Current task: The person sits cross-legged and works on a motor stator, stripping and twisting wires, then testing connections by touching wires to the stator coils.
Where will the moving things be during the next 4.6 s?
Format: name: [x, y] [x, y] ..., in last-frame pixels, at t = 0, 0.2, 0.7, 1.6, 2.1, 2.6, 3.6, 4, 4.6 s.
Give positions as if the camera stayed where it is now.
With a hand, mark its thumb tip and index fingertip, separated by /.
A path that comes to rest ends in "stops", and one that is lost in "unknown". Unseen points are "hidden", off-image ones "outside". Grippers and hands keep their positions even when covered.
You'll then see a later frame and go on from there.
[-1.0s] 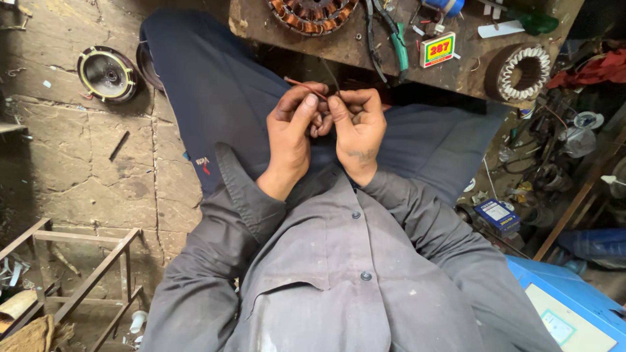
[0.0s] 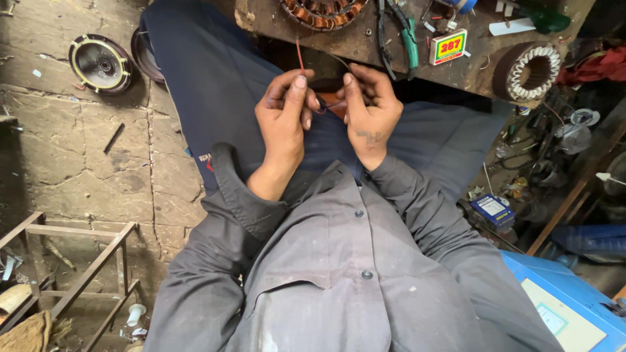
right hand: [348, 78]/[353, 67] [349, 76]/[354, 65] [348, 74]/[352, 63] [361, 71]/[366, 67] [369, 68]/[373, 65] [378, 66]/[382, 63] [367, 75]/[372, 74] [365, 79]/[372, 77] [352, 70]/[358, 68]

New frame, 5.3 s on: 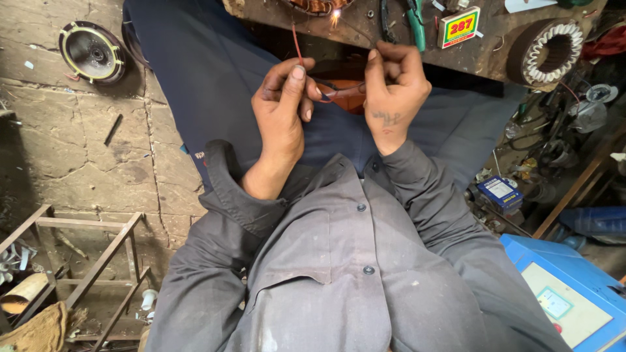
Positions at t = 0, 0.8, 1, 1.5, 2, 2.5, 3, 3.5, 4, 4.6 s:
right hand: [376, 51]/[381, 49] [355, 53]/[360, 47] [365, 50]/[372, 44] [380, 55]/[387, 50] [362, 51]/[369, 46] [382, 54]/[389, 49] [364, 50]/[372, 42] [388, 49]/[397, 44] [362, 50]/[369, 42] [387, 51]/[395, 44]

